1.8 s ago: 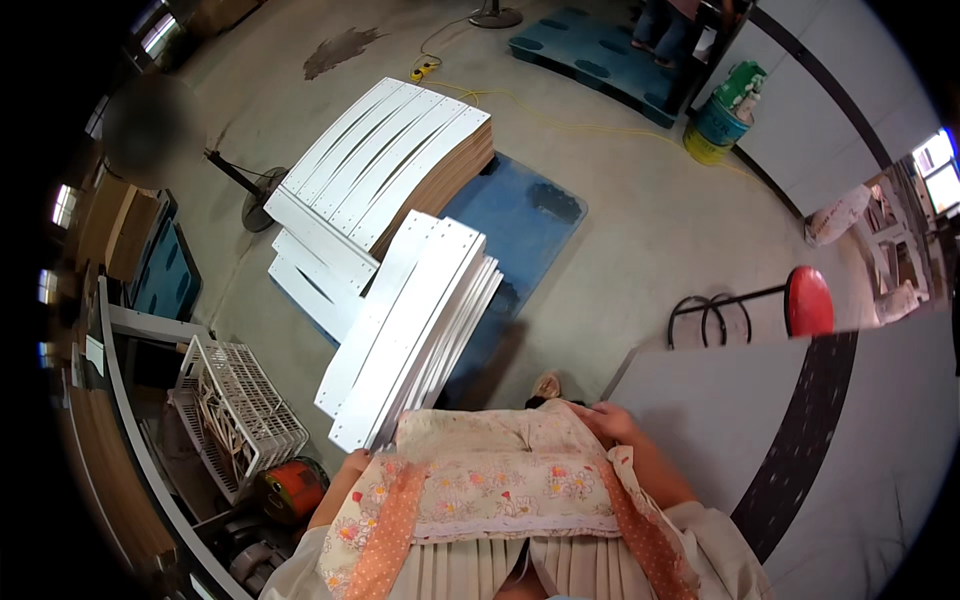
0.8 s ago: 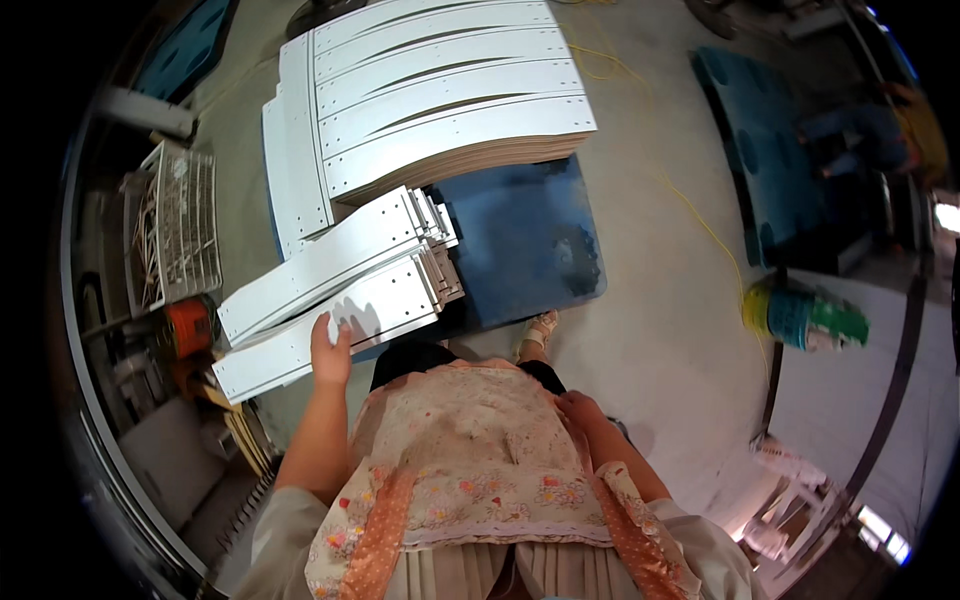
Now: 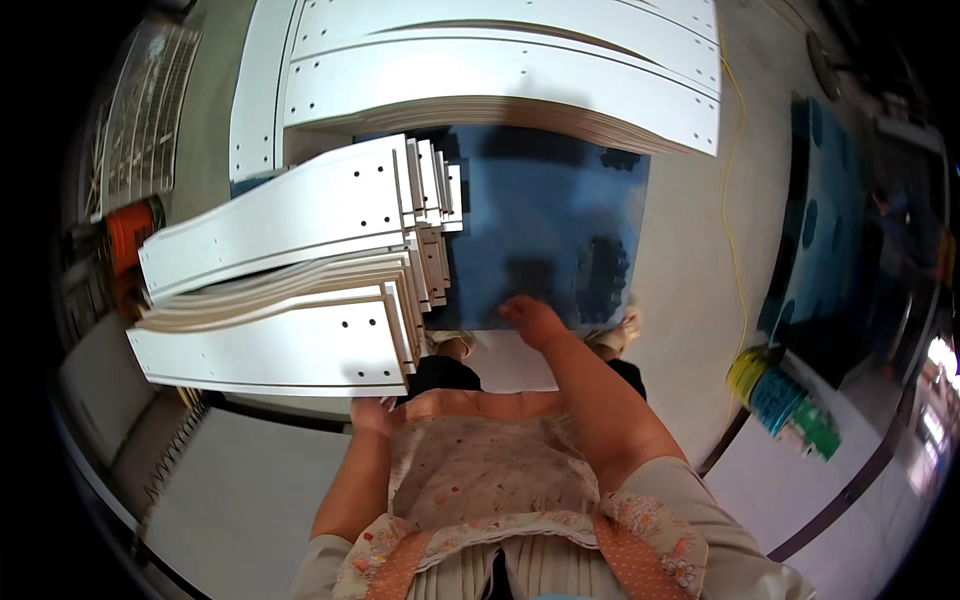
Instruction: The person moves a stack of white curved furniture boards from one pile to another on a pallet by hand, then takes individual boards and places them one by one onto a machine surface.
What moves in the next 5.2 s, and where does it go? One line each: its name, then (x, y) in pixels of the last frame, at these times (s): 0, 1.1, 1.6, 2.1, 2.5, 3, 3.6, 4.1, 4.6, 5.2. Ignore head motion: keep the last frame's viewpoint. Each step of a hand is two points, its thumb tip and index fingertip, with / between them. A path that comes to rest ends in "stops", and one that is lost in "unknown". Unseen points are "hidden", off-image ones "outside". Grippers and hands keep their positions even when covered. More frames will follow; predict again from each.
bundle of white curved boards: (262, 345) (262, 345) (262, 345) (262, 345) (262, 345) (262, 345) (255, 319) (291, 334) (276, 349) (258, 314)
left hand: (377, 389)/(377, 377) (397, 295)/(409, 281) (398, 289)/(410, 275) (402, 317)/(413, 308) (387, 314)/(395, 301) (320, 426)/(305, 375) (333, 380)/(322, 347) (407, 403)/(395, 361) (407, 462)/(391, 424) (357, 489)/(346, 448)
right hand: (504, 313)/(508, 309) (442, 138)/(428, 155) (437, 144)/(427, 160) (439, 152)/(428, 164) (442, 155)/(433, 167) (406, 210)/(380, 192) (366, 306)/(349, 267) (471, 349)/(432, 304) (524, 395)/(458, 377) (478, 356)/(436, 338)

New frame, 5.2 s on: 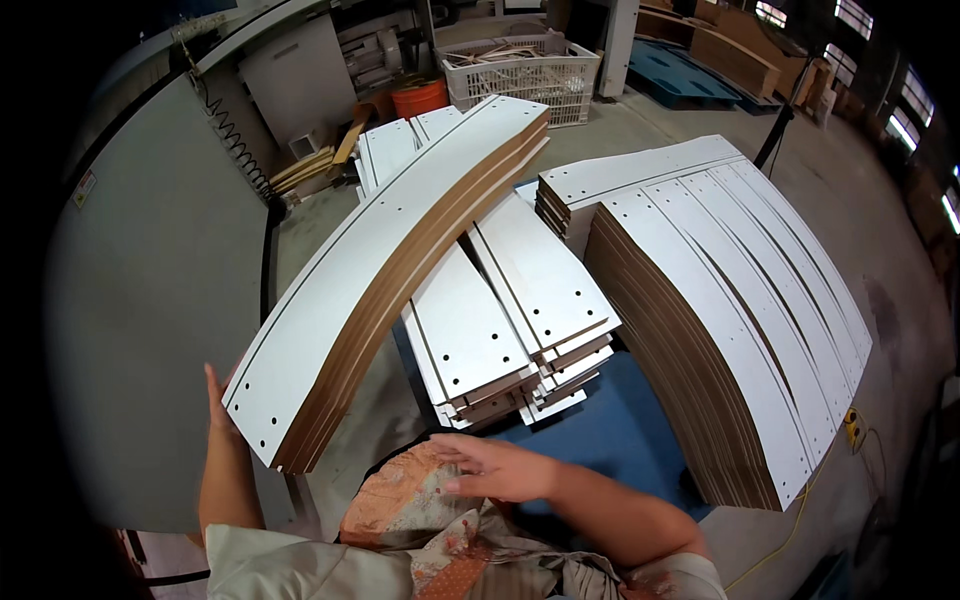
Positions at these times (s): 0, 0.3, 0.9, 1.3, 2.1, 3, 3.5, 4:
bundle of white curved boards: (382, 247) (375, 248) (424, 227) (467, 236) (646, 467) (669, 522) (648, 511) (663, 495)
left hand: (216, 365)/(261, 356) (219, 433)/(270, 410) (214, 308)/(237, 305) (234, 237)/(259, 244) (334, 229)/(370, 231) (610, 403)/(613, 400) (587, 417)/(582, 413) (614, 434)/(608, 437)
right hand: (449, 487)/(436, 439) (515, 465)/(497, 418) (659, 341)/(650, 318) (704, 219)/(684, 240) (777, 582)/(774, 557) outside outside outside/(702, 598)

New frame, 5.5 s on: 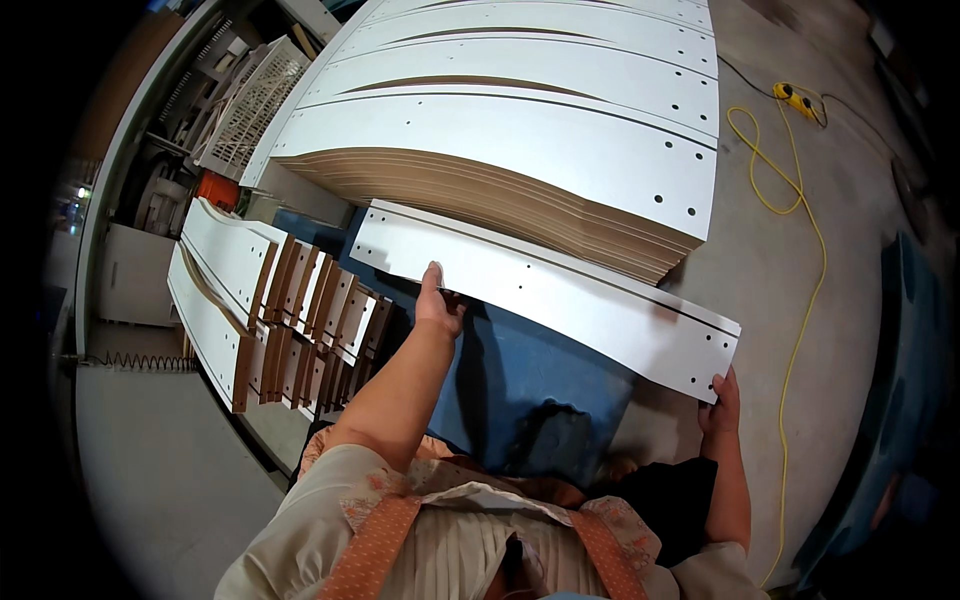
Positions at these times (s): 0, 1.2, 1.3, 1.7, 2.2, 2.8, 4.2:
bundle of white curved boards: (540, 292) (495, 274) (498, 274) (471, 264) (492, 273) (524, 277) (477, 268)
left hand: (429, 264)/(443, 268) (401, 255)/(424, 251) (421, 267)/(439, 269) (419, 255)/(434, 251) (415, 259)/(434, 255) (459, 271)/(473, 273) (399, 423)/(417, 416)
right hand: (720, 378)/(712, 349) (686, 364)/(681, 337) (677, 362)/(674, 337) (627, 343)/(638, 320) (614, 344)/(628, 310) (620, 352)/(635, 319) (634, 382)/(641, 334)

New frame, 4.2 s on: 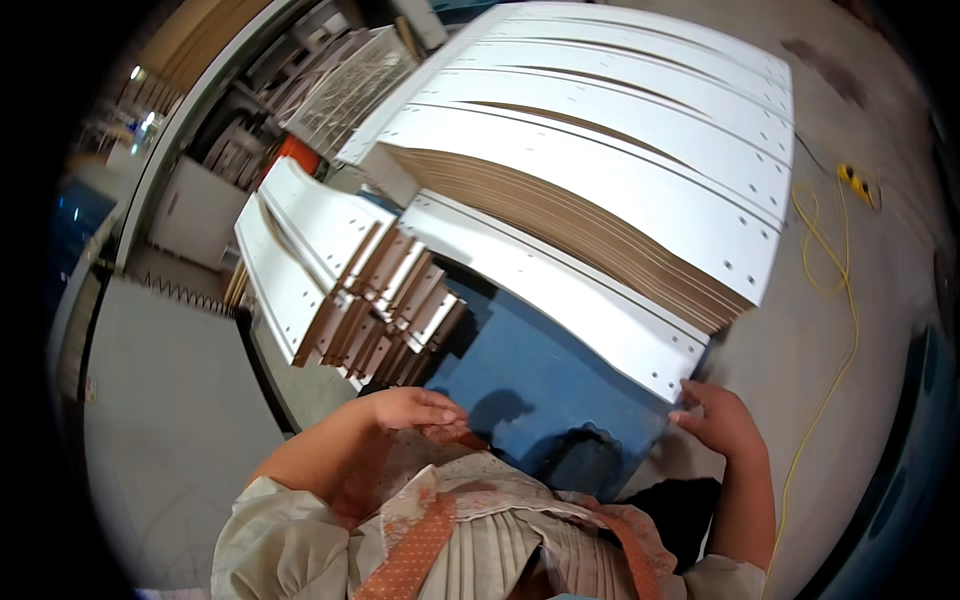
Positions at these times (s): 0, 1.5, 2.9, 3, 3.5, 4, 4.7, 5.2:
bundle of white curved boards: (318, 217) (360, 224) (482, 311) (478, 312) (599, 188) (659, 422) (651, 372) (647, 351)
left hand: (452, 413)/(466, 411) (375, 385)/(394, 371) (433, 353)/(455, 340) (429, 353)/(459, 338) (489, 290)/(533, 174) (750, 446)/(785, 383) (690, 406)/(700, 390) (643, 383)/(684, 339)
right hand: (668, 418)/(682, 378) (421, 237)/(445, 232) (471, 343)/(495, 321) (456, 347)/(481, 314) (591, 384)/(650, 216) (698, 468)/(709, 424) (643, 397)/(657, 383) (617, 364)/(629, 354)

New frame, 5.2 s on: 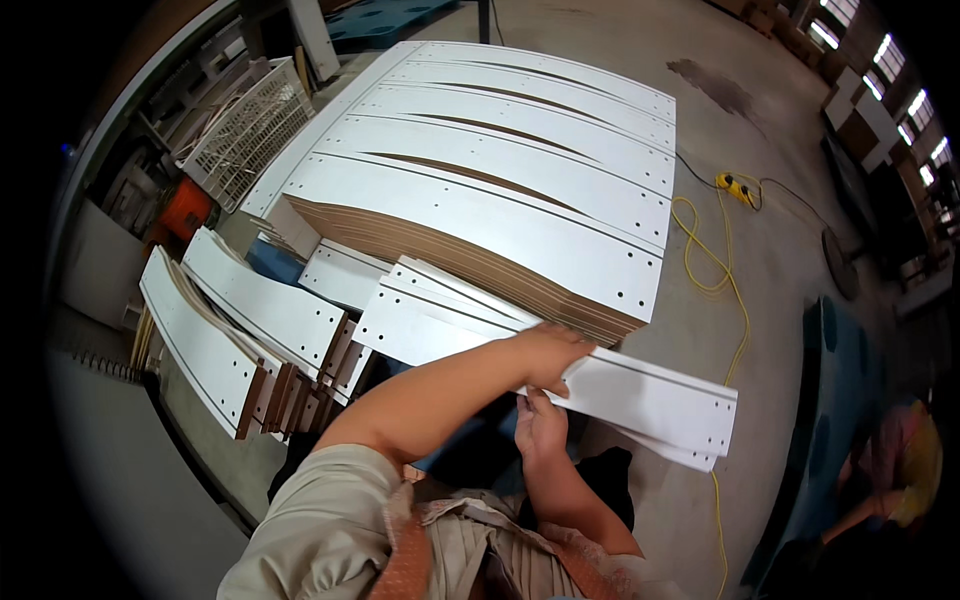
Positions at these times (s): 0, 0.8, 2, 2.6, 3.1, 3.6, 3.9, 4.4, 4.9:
bundle of white curved boards: (555, 367) (531, 338) (534, 344) (533, 337) (479, 319) (449, 317) (444, 317) (472, 320) (479, 315)
left hand: (559, 396)/(587, 352) (492, 356)/(528, 331) (358, 343)/(351, 308) (360, 303)/(354, 285) (426, 351)/(421, 336) (412, 304)/(425, 302) (397, 296)/(413, 290) (420, 307)/(443, 301) (422, 305)/(446, 299)
right hand: (532, 384)/(539, 373) (752, 415)/(746, 414) (727, 433)/(714, 421) (722, 420)/(709, 410) (664, 399)/(652, 384) (620, 391)/(620, 367) (592, 379)/(598, 360) (559, 376)/(588, 360) (555, 381)/(583, 359)

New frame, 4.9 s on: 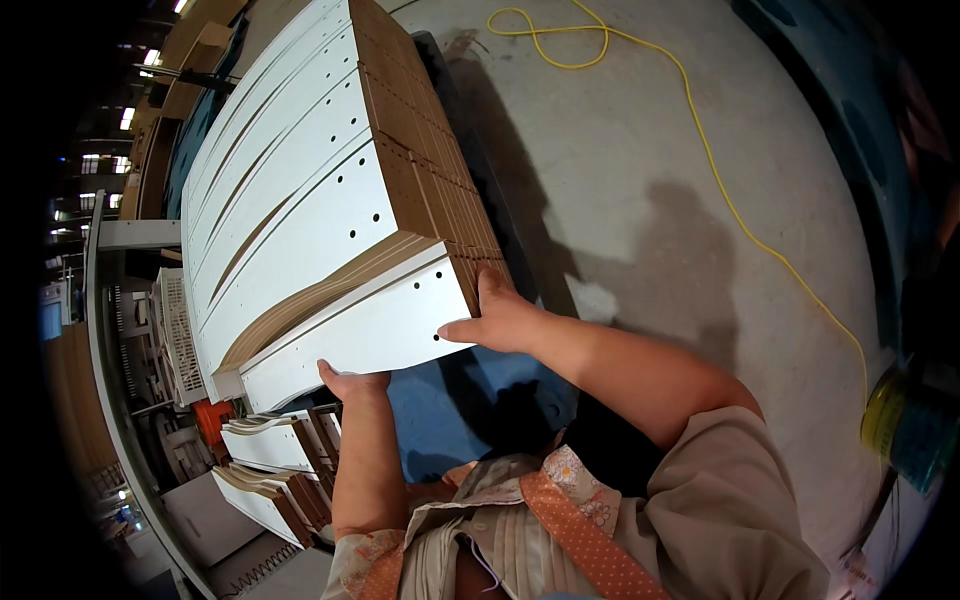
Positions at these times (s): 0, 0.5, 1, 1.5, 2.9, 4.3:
left hand: (324, 357)/(344, 328) (331, 355)/(341, 330) (351, 346)/(374, 324) (345, 342)/(372, 319) (355, 337)/(381, 325) (364, 345)/(396, 325)
right hand: (444, 334)/(487, 269) (450, 342)/(494, 269) (457, 338)/(494, 279) (477, 277)/(503, 280) (517, 235)/(515, 241) (523, 384)/(534, 381)

